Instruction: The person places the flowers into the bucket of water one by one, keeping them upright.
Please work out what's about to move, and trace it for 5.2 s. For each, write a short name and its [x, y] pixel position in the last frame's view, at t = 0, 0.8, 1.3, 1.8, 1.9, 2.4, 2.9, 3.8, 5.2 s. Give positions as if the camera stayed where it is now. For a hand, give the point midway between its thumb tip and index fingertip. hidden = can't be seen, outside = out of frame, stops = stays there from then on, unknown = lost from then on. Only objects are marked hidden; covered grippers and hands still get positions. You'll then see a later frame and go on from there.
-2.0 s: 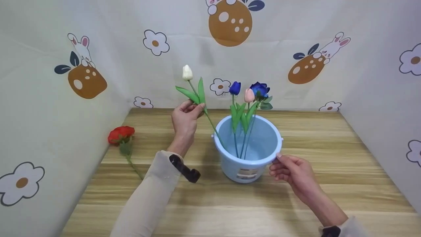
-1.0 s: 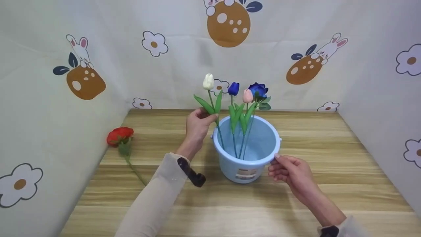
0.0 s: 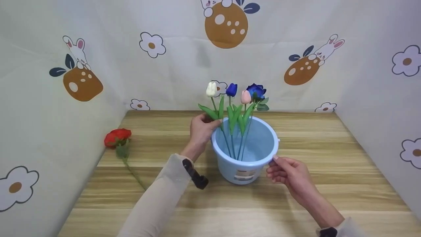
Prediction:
left hand: [216, 120] [220, 122] [220, 121] [218, 122] [216, 122] [200, 124] [175, 126] [136, 137] [120, 160]

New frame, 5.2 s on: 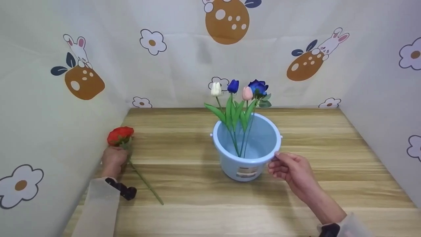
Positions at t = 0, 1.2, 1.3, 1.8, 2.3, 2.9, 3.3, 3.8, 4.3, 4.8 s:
red rose: [126, 157] [127, 156] [126, 156] [128, 155] [130, 152] [135, 147] [139, 141] [142, 136] [144, 132] [146, 128]
left hand: [123, 157] [127, 161] [127, 161] [126, 157] [128, 153] [132, 146] [138, 140] [139, 135] [142, 130] [144, 126]

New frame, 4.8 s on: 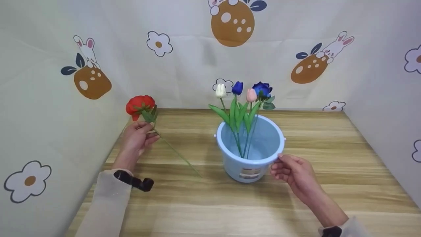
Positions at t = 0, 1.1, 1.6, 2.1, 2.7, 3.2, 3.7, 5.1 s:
red rose: [152, 128] [160, 123] [162, 122] [166, 119] [168, 116] [172, 113] [178, 111] [198, 110]
left hand: [149, 126] [157, 121] [158, 120] [162, 116] [165, 114] [168, 111] [174, 109] [195, 108]

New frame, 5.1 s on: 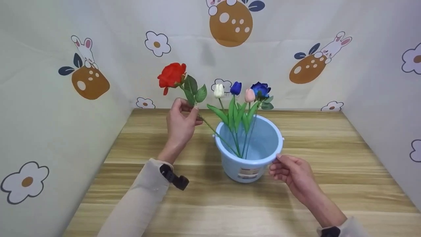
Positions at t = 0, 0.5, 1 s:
red rose: [196, 111] [205, 115] [209, 120]
left hand: [193, 109] [204, 114] [207, 119]

